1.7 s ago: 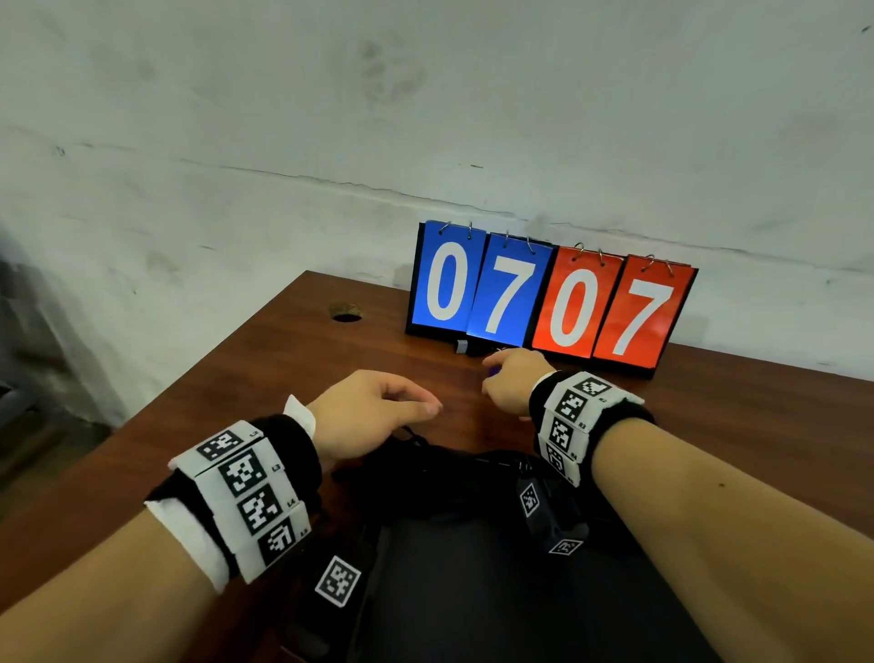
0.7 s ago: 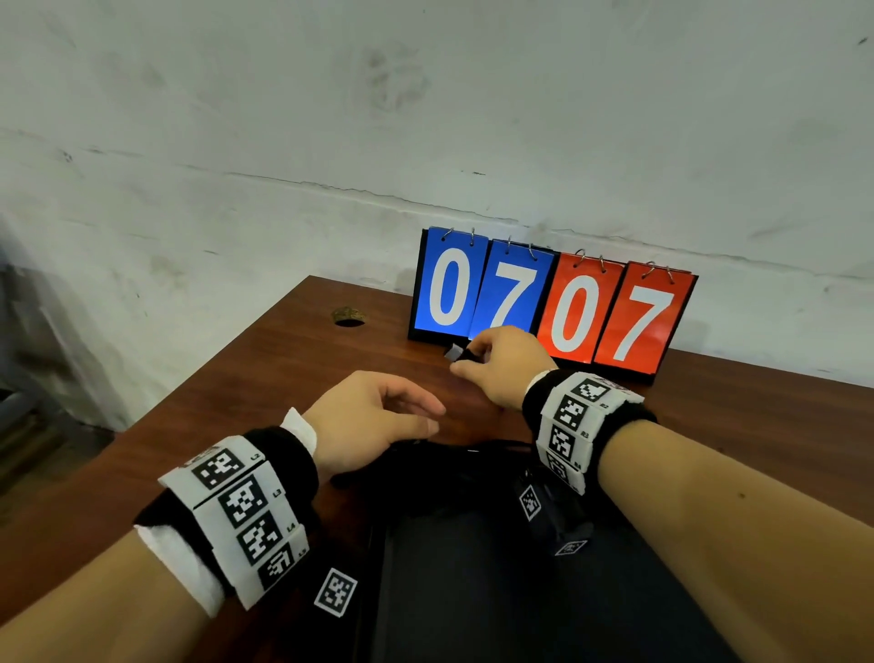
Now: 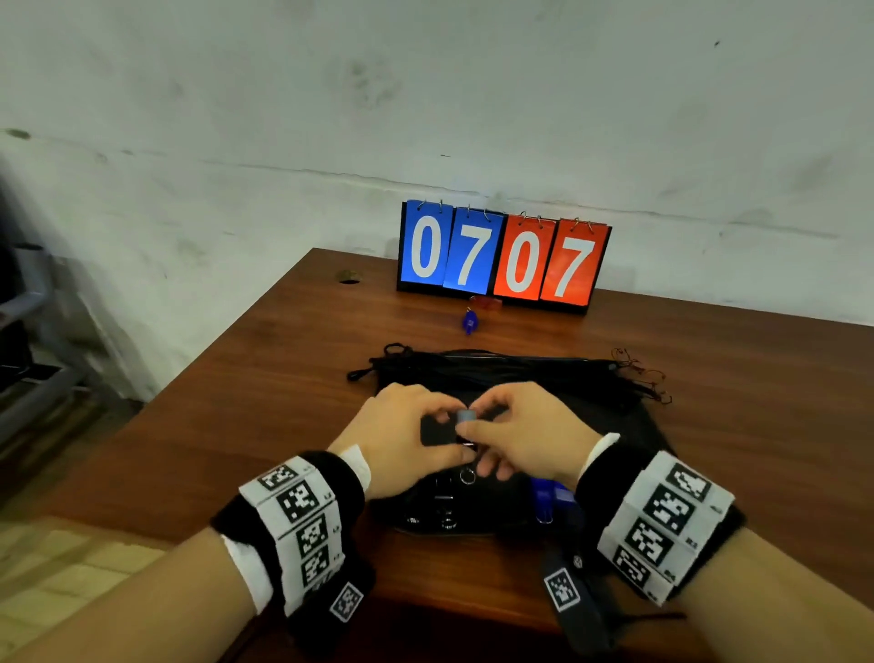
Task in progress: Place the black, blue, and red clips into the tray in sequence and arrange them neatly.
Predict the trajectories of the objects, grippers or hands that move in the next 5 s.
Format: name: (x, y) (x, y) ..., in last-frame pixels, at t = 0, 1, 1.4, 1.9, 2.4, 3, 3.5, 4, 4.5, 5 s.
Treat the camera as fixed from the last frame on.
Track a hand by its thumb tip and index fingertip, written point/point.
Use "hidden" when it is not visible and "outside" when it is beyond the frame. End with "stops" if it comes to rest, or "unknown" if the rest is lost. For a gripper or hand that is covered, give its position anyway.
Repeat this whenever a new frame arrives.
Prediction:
black whistle with grey tip: (467, 422) (468, 477) (457, 480) (453, 481) (453, 496) (453, 496) (453, 496) hidden hidden hidden
blue whistle: (470, 321) (470, 321) (470, 321) (470, 321) (470, 321) (473, 319) (476, 317) (569, 411) (568, 483) (559, 495)
left hand: (480, 451)/(474, 417) (477, 504)/(477, 454) (458, 506)/(468, 460) (463, 525)/(464, 450) (481, 323)/(484, 326) (447, 333)/(448, 329) (473, 316)/(457, 290) (582, 441)/(586, 396) (595, 522)/(573, 481) (587, 529)/(562, 485)
right hand: (456, 422)/(465, 421) (468, 479)/(470, 458) (454, 490)/(459, 465) (457, 488)/(464, 466) (480, 334)/(483, 343) (461, 336)/(452, 315) (475, 303)/(467, 302) (569, 418)/(572, 396) (573, 485)/(573, 478) (573, 513)/(566, 492)

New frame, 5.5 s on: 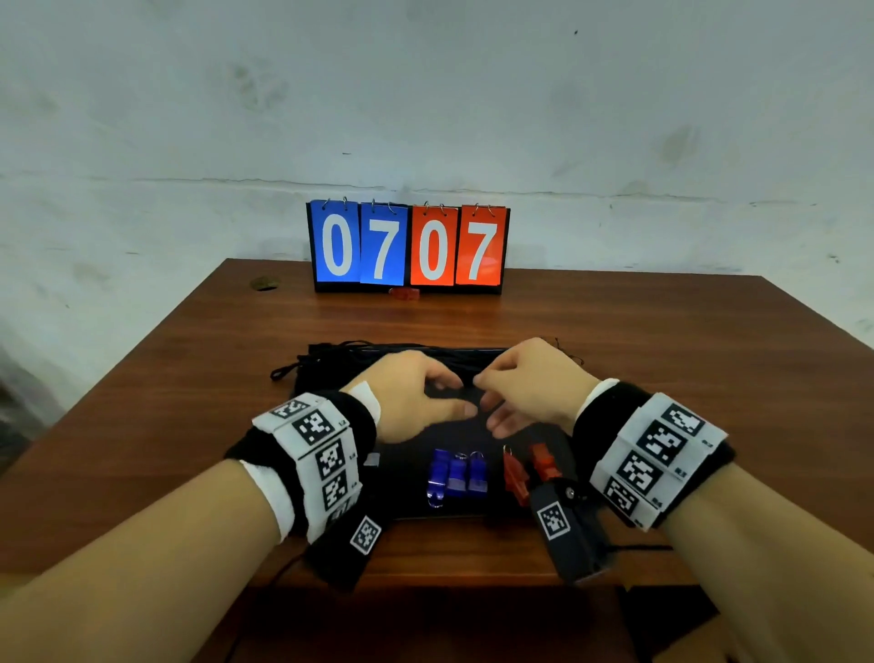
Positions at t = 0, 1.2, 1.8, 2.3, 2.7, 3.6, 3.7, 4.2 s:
red whistle: (404, 293) hidden (391, 309) (430, 317) (539, 387) (551, 457) stops
left hand: (477, 408)/(467, 378) (402, 336)/(400, 331) (395, 332)/(398, 328) (445, 331)/(448, 301) (558, 410)/(548, 356) (572, 489)/(575, 450) (569, 488)/(574, 450) (583, 488)/(570, 463)
right hand: (475, 380)/(476, 387) (400, 315)/(398, 292) (396, 314)/(387, 303) (429, 300)/(417, 297) (542, 380)/(542, 368) (569, 447)/(563, 438) stops

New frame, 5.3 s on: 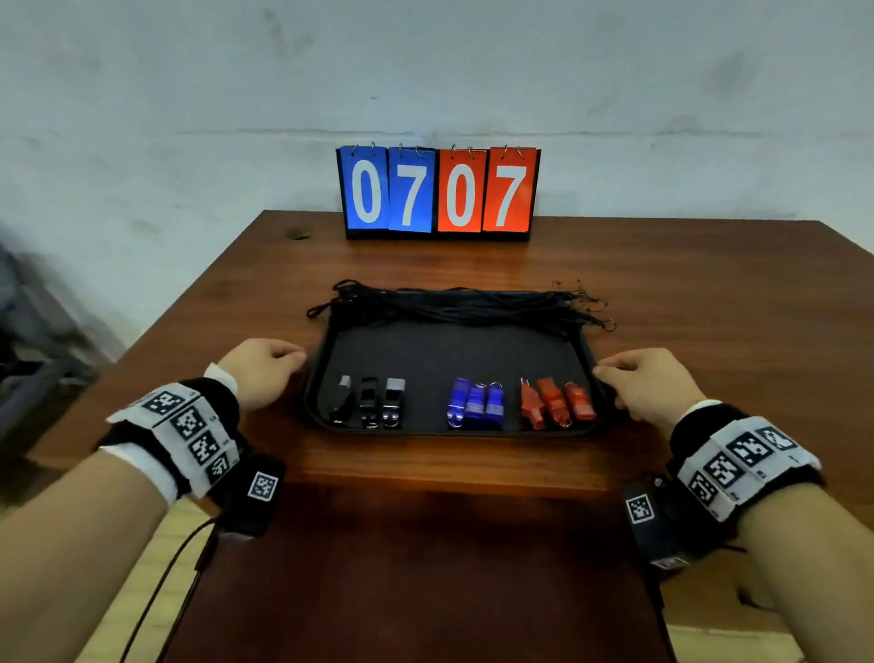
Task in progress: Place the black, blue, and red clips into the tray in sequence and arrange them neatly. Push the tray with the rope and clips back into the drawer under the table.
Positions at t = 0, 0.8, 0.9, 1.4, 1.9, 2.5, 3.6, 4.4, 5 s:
black whistle with grey tip: (393, 399) (366, 461) (357, 491) outside outside outside stops
blue whistle: (494, 402) (493, 475) (495, 508) outside outside outside stops
red whistle: (579, 402) (603, 474) (612, 507) outside outside outside stops
black tray: (456, 362) (447, 410) (441, 440) (425, 606) outside (431, 641) stops
bundle of black cords: (457, 305) (449, 341) (447, 361) (435, 473) (438, 525) (441, 514) (424, 514) (435, 524) (435, 524)
left hand: (304, 354)/(308, 358) (269, 409)/(277, 417) (255, 435)/(263, 443) (187, 613)/(212, 625) outside (237, 639)/(242, 623) (334, 394)/(366, 376) (280, 525)/(274, 516) (214, 650)/(222, 625)
right hand: (599, 366)/(596, 371) (622, 435)/(614, 430) (628, 463)/(620, 460) outside/(642, 635) outside outside (517, 546)/(521, 503) (537, 537)/(533, 532) (657, 645)/(660, 653)

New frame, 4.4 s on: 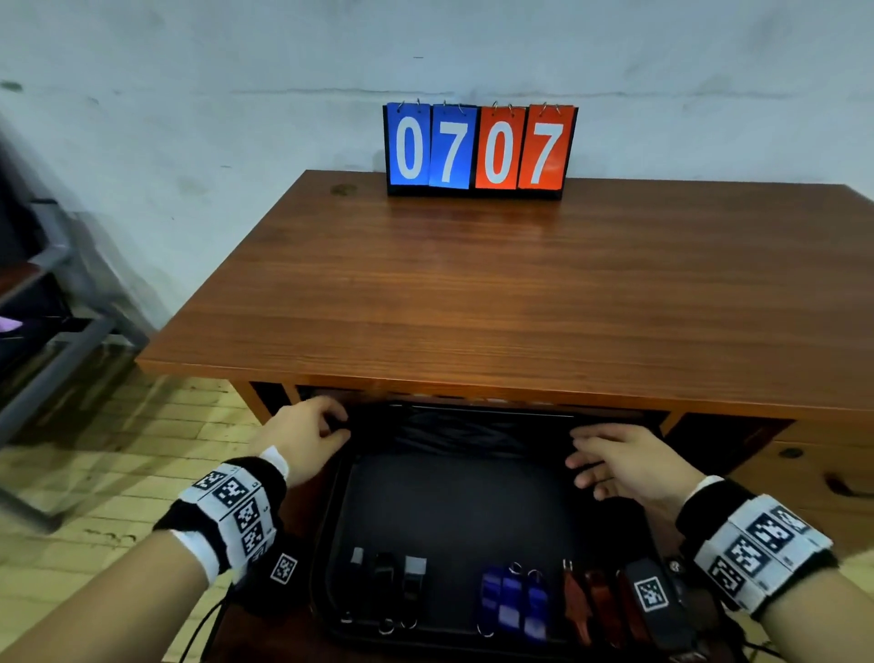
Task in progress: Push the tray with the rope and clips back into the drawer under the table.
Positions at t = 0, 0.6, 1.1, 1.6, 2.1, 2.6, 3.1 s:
black whistle with grey tip: (414, 585) (414, 585) (414, 585) (414, 585) (424, 489) (433, 416) hidden
blue whistle: (535, 607) (535, 607) (535, 607) (535, 607) (529, 503) (520, 423) hidden
red whistle: (635, 603) (635, 603) (635, 603) (635, 603) (614, 506) (594, 424) hidden
black tray: (481, 519) (481, 519) (481, 519) (481, 519) (486, 444) (485, 418) hidden
wooden pull-out drawer: (475, 547) (475, 547) (475, 547) (477, 535) (474, 475) (474, 460) (494, 466)
left hand: (348, 429)/(344, 421) (304, 517)/(306, 502) outside/(301, 647) outside (429, 576)/(437, 540) (439, 480)/(442, 462) (431, 493)/(445, 442)
right hand: (576, 441)/(571, 439) (682, 521)/(685, 528) outside outside (544, 593)/(526, 570) (530, 488)/(520, 471) (600, 450)/(601, 466)

